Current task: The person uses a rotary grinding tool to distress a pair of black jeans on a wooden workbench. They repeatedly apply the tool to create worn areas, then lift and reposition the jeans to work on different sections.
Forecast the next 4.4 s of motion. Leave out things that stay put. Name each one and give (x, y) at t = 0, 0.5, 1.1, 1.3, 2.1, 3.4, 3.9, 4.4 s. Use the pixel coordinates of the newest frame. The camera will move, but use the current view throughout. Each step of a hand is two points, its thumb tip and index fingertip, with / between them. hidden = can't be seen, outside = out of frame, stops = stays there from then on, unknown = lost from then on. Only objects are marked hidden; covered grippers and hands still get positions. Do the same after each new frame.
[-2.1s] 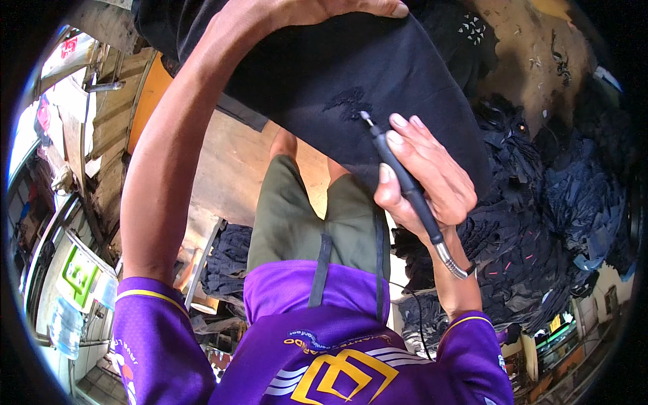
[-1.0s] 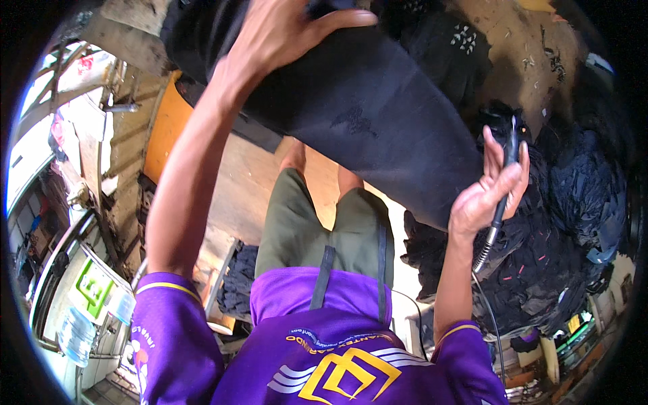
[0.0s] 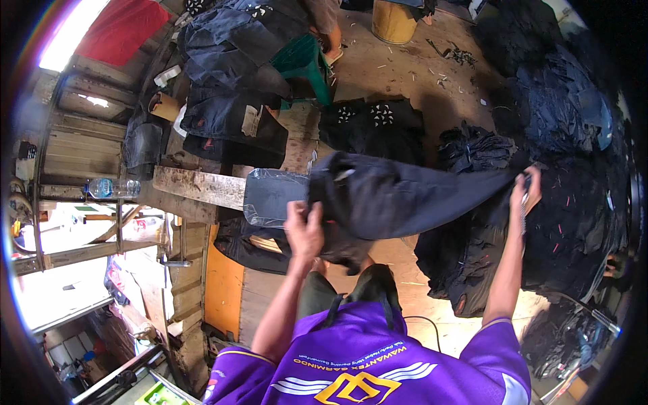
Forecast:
black rotary grinding tool: (525, 192) (373, 216) (370, 222) (320, 214) (302, 210) (292, 223) (291, 220) (292, 216)
black jeans: (390, 197) (317, 205) (312, 207) (301, 209) (271, 202) (274, 204) (272, 205) hidden
left hand: (317, 203)/(307, 208) (263, 168)/(255, 172) (286, 204)/(291, 202) (254, 196)/(248, 185) (260, 207)/(248, 186) (275, 229)/(263, 187) (273, 232)/(264, 187) unknown
right hand: (522, 174)/(528, 167) (358, 217)/(356, 205) (346, 228)/(356, 204) (303, 226)/(307, 205) (294, 212)/(288, 204) (289, 222)/(277, 217) (287, 220)/(277, 214) (286, 215)/(277, 208)

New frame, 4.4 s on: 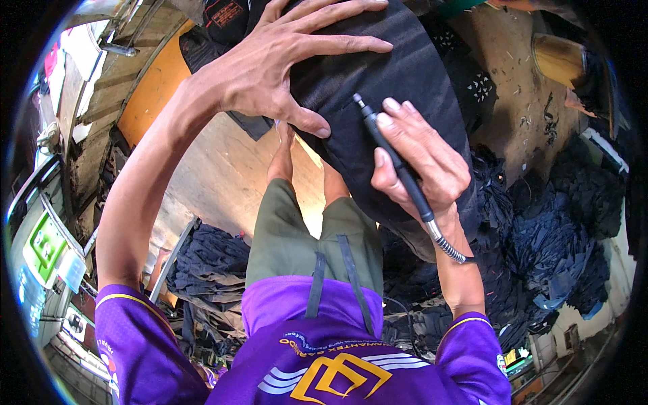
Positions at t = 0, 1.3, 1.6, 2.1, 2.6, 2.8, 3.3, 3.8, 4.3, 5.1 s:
black rotary grinding tool: (398, 164) (407, 161) (407, 162) (401, 171) (407, 174) (413, 180) (405, 164) (415, 172) (417, 184) (403, 185)
right hand: (381, 143)/(383, 119) (393, 144)/(396, 117) (395, 145)/(399, 116) (387, 154)/(391, 128) (397, 158)/(400, 132) (403, 163)/(405, 137) (394, 148)/(396, 124) (404, 155)/(408, 128) (407, 169)/(410, 143) (391, 171)/(393, 147)

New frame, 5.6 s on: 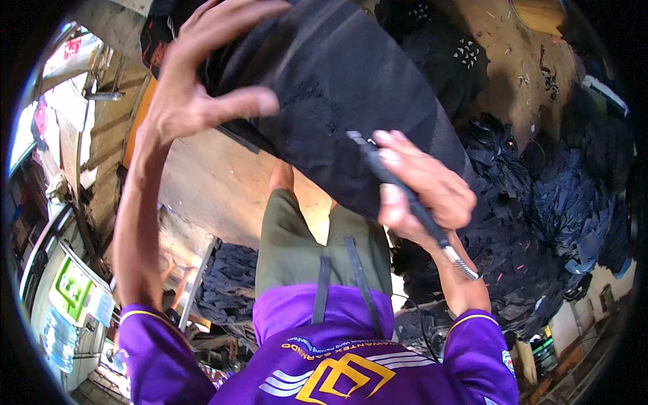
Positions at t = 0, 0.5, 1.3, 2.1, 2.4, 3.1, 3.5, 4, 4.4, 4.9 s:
black rotary grinding tool: (403, 190) (364, 225) (433, 173) (449, 178) (447, 183) (458, 197) (478, 224) (548, 360) (510, 290) (478, 322)
black jeans: (339, 96) (317, 98) (309, 102) (307, 106) (305, 109) (302, 107) (343, 116) (509, 329) (397, 267) (195, 190)
left hand: (262, 113)/(277, 15) outside/(139, 17) outside/(139, 14) outside/(135, 16) outside/(132, 17) outside/(134, 15) outside (461, 247)/(461, 221) (306, 158)/(297, 148) (230, 207)/(227, 199)
right hand: (387, 179)/(387, 151) (349, 216)/(341, 196) (420, 160)/(425, 132) (437, 163)/(442, 137) (436, 168)/(441, 139) (451, 186)/(456, 163) (497, 198)/(494, 186) (569, 354)/(574, 347) (522, 280)/(527, 269) (494, 316)/(499, 293)

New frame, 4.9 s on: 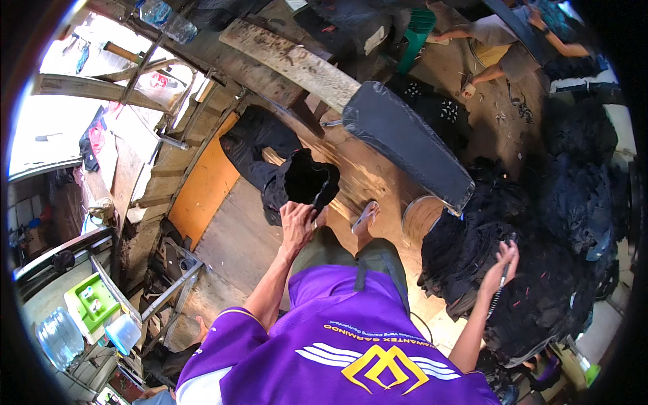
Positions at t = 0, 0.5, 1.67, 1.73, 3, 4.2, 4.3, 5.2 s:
black rotary grinding tool: (506, 265) (512, 262) (494, 278) (492, 275) (446, 206) (444, 138) (443, 141) (416, 133)
black jeans: (301, 187) (277, 166) (270, 160) stops
black jeans: (556, 290) (556, 290) (556, 290) (556, 290) (571, 247) (499, 89) (477, 77) (417, 85)
left hand: (315, 212)/(313, 206) (216, 163)/(213, 160) (380, 231)/(387, 221) (417, 235)/(424, 226) (445, 143)/(463, 158) (323, 93)/(332, 72) (311, 88)/(314, 61) (383, 104)/(366, 78)
right hand: (513, 249)/(511, 240) (521, 245)/(520, 231) (489, 259)/(506, 264) (485, 261)/(502, 265) (436, 205)/(458, 195) (419, 133)/(443, 123) (419, 132)/(444, 126) (407, 129)/(407, 117)

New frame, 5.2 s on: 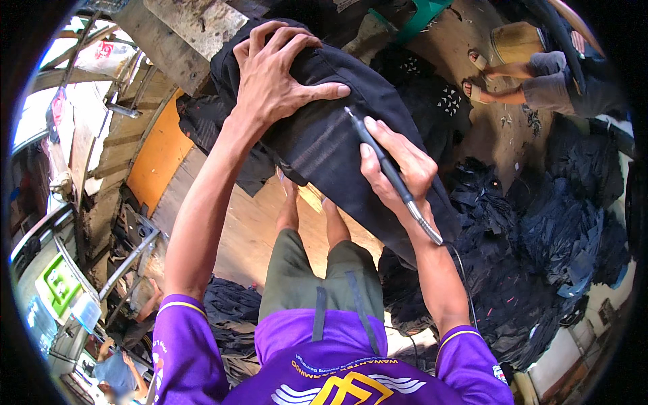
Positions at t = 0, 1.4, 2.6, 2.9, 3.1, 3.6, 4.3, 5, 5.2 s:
black rotary grinding tool: (382, 158) (389, 167) (385, 175) (390, 181) (394, 185) (408, 207) (415, 200) (387, 234) (387, 235)
black jeans: (339, 137) (331, 125) (326, 129) (331, 132) (335, 136) (345, 146) (344, 156) (359, 158) (356, 161)
left hand: (339, 94)/(317, 48) (340, 80)/(311, 47) (340, 79)/(311, 45) (336, 78)/(307, 44) (338, 81)/(310, 46) (305, 73)/(288, 59) (389, 89)/(370, 70) (391, 102)/(365, 83) (392, 100)/(367, 81)
right hand: (369, 147)/(372, 127) (378, 157)/(376, 133) (377, 166)/(374, 142) (384, 173)/(380, 148) (385, 176)/(385, 152) (399, 198)/(399, 176) (406, 193)/(408, 170) (376, 224)/(377, 209) (376, 224)/(376, 209)

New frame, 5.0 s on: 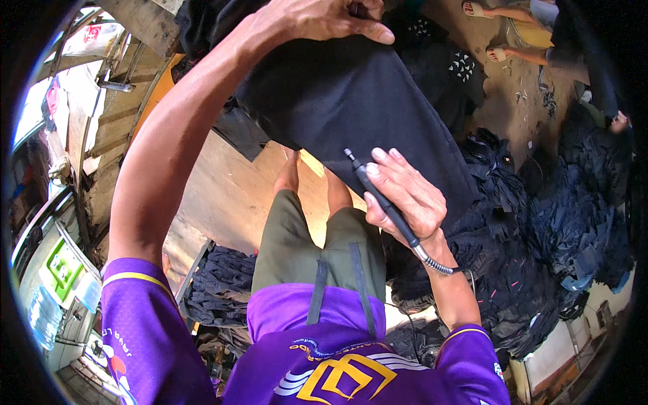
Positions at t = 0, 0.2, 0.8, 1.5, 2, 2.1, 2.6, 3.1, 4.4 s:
black rotary grinding tool: (384, 200) (383, 202) (382, 201) (390, 196) (399, 189) (392, 195) (394, 198) (399, 198) (395, 210)
black jeans: (349, 106) (346, 109) (344, 112) (346, 112) (349, 113) (350, 112) (352, 116) (351, 118) (355, 121)
right hand: (371, 188)/(371, 169) (371, 188)/(370, 170) (374, 183)/(374, 162) (376, 184)/(377, 164) (387, 175)/(391, 152) (382, 182)/(382, 161) (387, 181)/(388, 159) (389, 183)/(391, 163) (388, 194)/(389, 173)

